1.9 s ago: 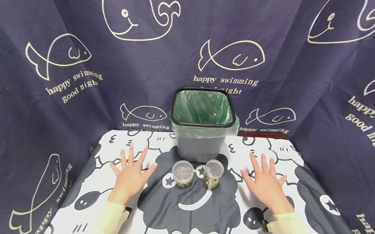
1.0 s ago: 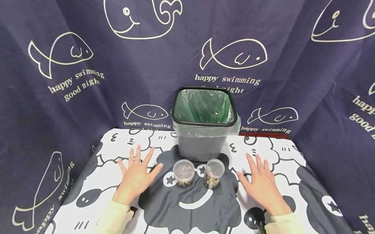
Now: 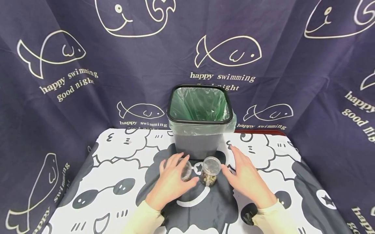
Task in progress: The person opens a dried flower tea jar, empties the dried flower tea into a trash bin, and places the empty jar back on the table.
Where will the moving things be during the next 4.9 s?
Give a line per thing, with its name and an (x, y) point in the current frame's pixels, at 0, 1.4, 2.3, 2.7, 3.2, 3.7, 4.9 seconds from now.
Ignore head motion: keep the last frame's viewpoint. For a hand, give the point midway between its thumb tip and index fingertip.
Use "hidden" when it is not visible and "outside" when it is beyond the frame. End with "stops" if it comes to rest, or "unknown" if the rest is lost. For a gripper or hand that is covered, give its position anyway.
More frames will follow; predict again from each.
clear round jar lid: (212, 165) (212, 168) (215, 163) (215, 159) (214, 158) (214, 163) (215, 167)
left hand: (197, 167) (212, 175) (213, 172) (213, 168) (212, 166) (213, 171) (217, 182)
right hand: (230, 156) (215, 166) (215, 163) (215, 159) (215, 158) (213, 161) (212, 167)

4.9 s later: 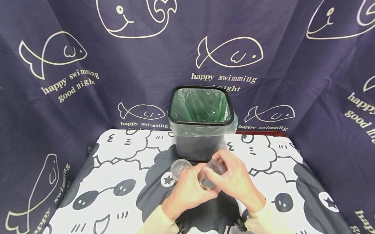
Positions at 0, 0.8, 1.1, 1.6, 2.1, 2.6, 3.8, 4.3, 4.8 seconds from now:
left hand: (218, 183) (220, 185) (215, 179) (215, 178) (216, 183) (217, 184) (209, 174) (212, 176) (214, 181)

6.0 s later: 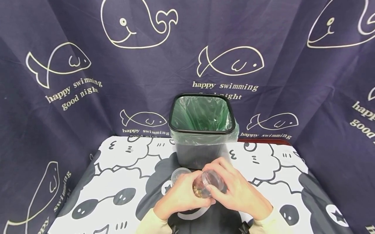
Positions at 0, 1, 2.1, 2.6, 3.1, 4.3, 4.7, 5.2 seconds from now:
clear round jar lid: (213, 181) (209, 172) (208, 174) (208, 176) (208, 173) (209, 176) stops
left hand: (215, 193) (209, 182) (210, 184) (209, 187) (208, 183) (211, 185) (210, 188) (210, 189)
right hand: (208, 180) (206, 170) (206, 171) (204, 175) (209, 171) (207, 174) stops

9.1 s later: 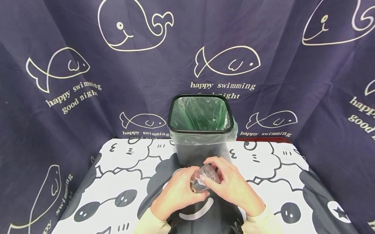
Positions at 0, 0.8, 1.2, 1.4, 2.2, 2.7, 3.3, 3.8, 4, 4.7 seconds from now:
clear round jar lid: (209, 174) (210, 175) (212, 173) (215, 172) (232, 173) (238, 179) (235, 189) (237, 193) (238, 195) (239, 197)
right hand: (207, 173) (208, 174) (210, 173) (212, 170) (230, 173) (238, 181) (238, 188) (240, 194) (240, 193) (240, 196)

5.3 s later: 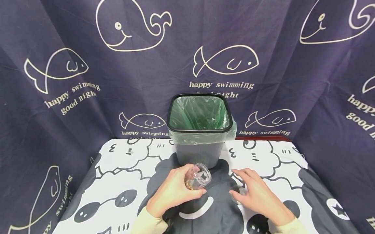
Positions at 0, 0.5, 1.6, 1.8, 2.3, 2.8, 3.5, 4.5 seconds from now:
clear plastic jar of dried flower tea: (197, 177) (197, 177) (192, 162) (188, 150) (182, 113) (189, 86) (188, 94) (188, 102)
left hand: (205, 183) (205, 183) (201, 167) (196, 153) (190, 118) (193, 95) (191, 99) (187, 105)
right hand: (236, 182) (222, 176) (217, 177) (225, 181) (242, 193) (245, 201) (245, 197) (243, 196)

